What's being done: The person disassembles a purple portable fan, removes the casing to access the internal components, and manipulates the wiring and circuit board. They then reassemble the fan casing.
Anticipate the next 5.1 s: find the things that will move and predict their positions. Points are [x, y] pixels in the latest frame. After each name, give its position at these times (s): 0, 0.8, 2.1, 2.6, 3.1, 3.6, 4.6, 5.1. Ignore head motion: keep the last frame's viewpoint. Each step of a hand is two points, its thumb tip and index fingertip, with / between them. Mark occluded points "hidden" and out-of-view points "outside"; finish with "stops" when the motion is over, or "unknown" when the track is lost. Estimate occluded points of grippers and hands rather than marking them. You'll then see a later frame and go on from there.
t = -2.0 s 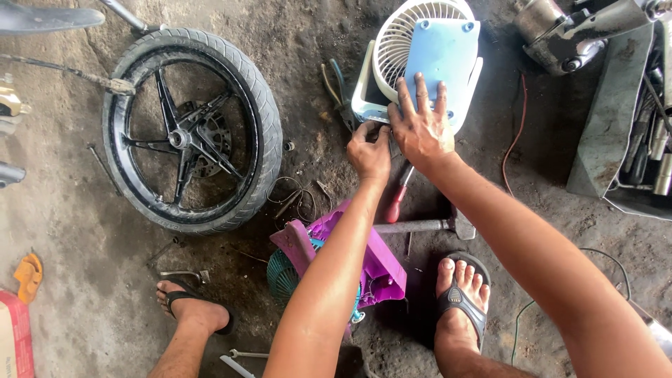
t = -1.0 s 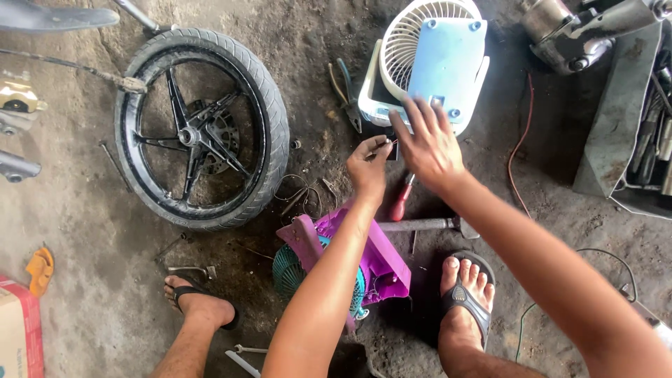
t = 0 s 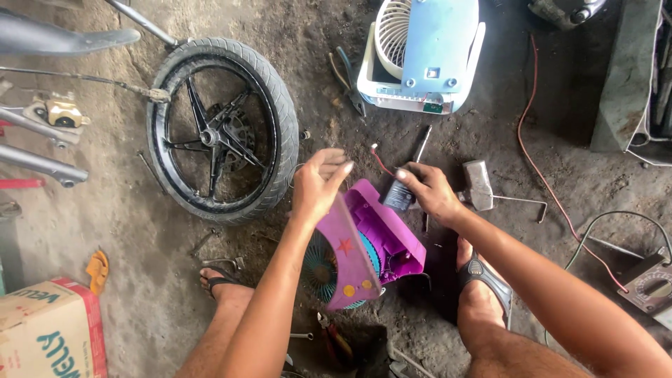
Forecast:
small black battery with wires: [401, 192] [410, 257] [356, 249] [358, 250] [362, 253] [367, 238] [368, 205] [361, 222]
left hand: [350, 167]/[342, 153] [326, 218]/[307, 172] [295, 226]/[283, 185] [298, 227]/[314, 223] [320, 227]/[319, 224] [322, 224]/[319, 222] [330, 236]/[323, 234] [331, 227]/[327, 219]
right hand: [393, 176]/[395, 184] [383, 226]/[377, 235] [325, 233]/[322, 227] [331, 228]/[328, 224] [334, 226]/[332, 229] [349, 205]/[347, 214] [358, 175]/[347, 184] [354, 192]/[343, 193]

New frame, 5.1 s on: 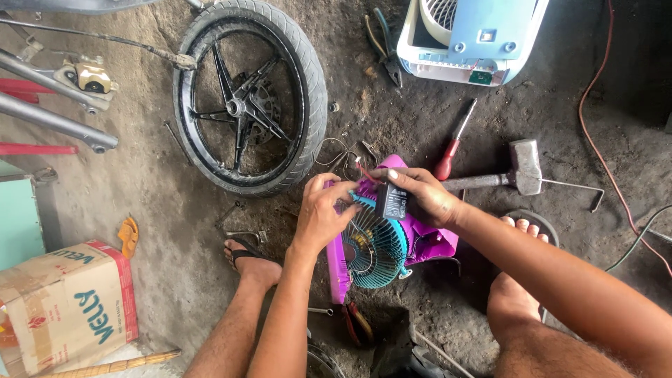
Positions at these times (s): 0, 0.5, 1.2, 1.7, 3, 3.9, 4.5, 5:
small black battery with wires: [393, 202] [396, 196] [397, 196] [398, 210] [381, 220] [379, 222] stops
right hand: [387, 170]/[375, 171] [390, 185]/[384, 173] [383, 190]/[384, 179] [386, 201]/[383, 191] [369, 202]/[368, 195] [367, 203]/[361, 200] stops

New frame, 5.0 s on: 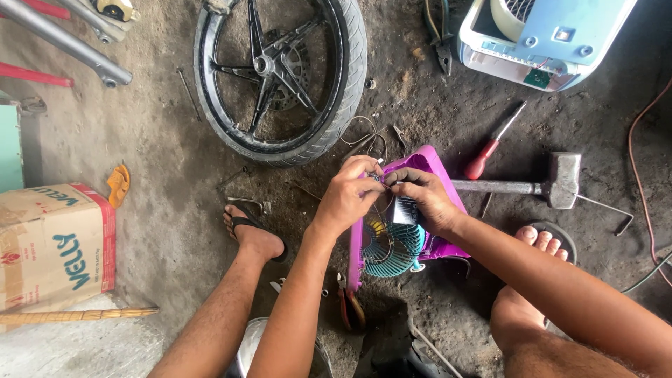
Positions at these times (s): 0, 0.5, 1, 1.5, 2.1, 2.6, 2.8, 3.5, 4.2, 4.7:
small black battery with wires: [403, 210] [403, 211] [407, 206] [411, 202] [420, 204] [415, 203] [412, 201] [412, 207] [417, 202] [420, 203]
left hand: [381, 190]/[382, 192] [381, 191]/[381, 191] [382, 199]/[376, 155] [389, 219]/[347, 177] [395, 219]/[367, 181] [387, 220]/[366, 179] [386, 219]/[365, 179] [367, 196]/[347, 171] [375, 170]/[377, 159] [373, 175]/[379, 164]
right hand: [392, 189]/[387, 182] [392, 189]/[389, 182] [395, 185]/[393, 178] [404, 178]/[401, 173] [416, 180]/[413, 175] [407, 179]/[404, 174] [401, 178]/[398, 173] [402, 185]/[398, 180] [404, 181]/[398, 176] [407, 182]/[400, 178]

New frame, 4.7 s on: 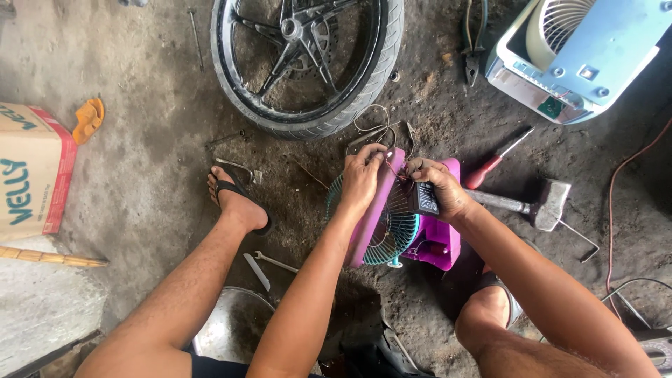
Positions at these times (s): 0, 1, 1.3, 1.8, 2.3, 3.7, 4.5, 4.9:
small black battery with wires: [424, 198] [418, 225] [409, 235] [402, 234] [421, 187] [428, 179] stops
left hand: [384, 161]/[391, 152] [373, 171]/[370, 154] [364, 177]/[371, 160] [354, 178]/[363, 163] [370, 146]/[372, 151] [389, 156]/[355, 139] [392, 154]/[363, 146] [393, 151]/[367, 141]
right hand: [416, 175]/[408, 170] [399, 212]/[396, 205] [390, 225]/[389, 217] [386, 226]/[382, 215] [416, 160]/[414, 154] [425, 152]/[422, 149] [424, 151]/[423, 148] [426, 146]/[424, 144]

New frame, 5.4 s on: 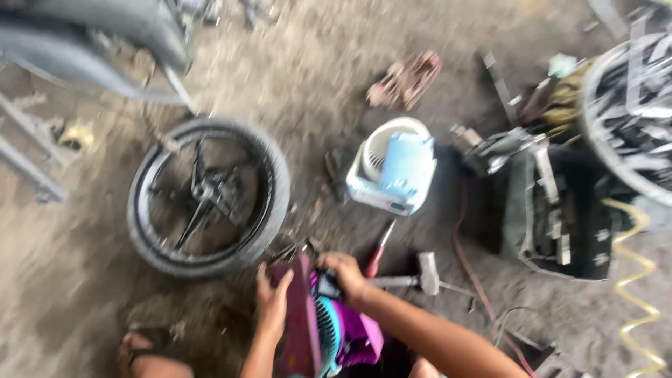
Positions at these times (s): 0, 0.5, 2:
small black battery with wires: [328, 285] [332, 285] [339, 296]
left hand: [289, 275]/[265, 265] [297, 272]/[271, 257] [316, 288]/[315, 282]
right hand: [325, 264]/[319, 266] [328, 265]/[323, 267] [325, 278]/[322, 275]

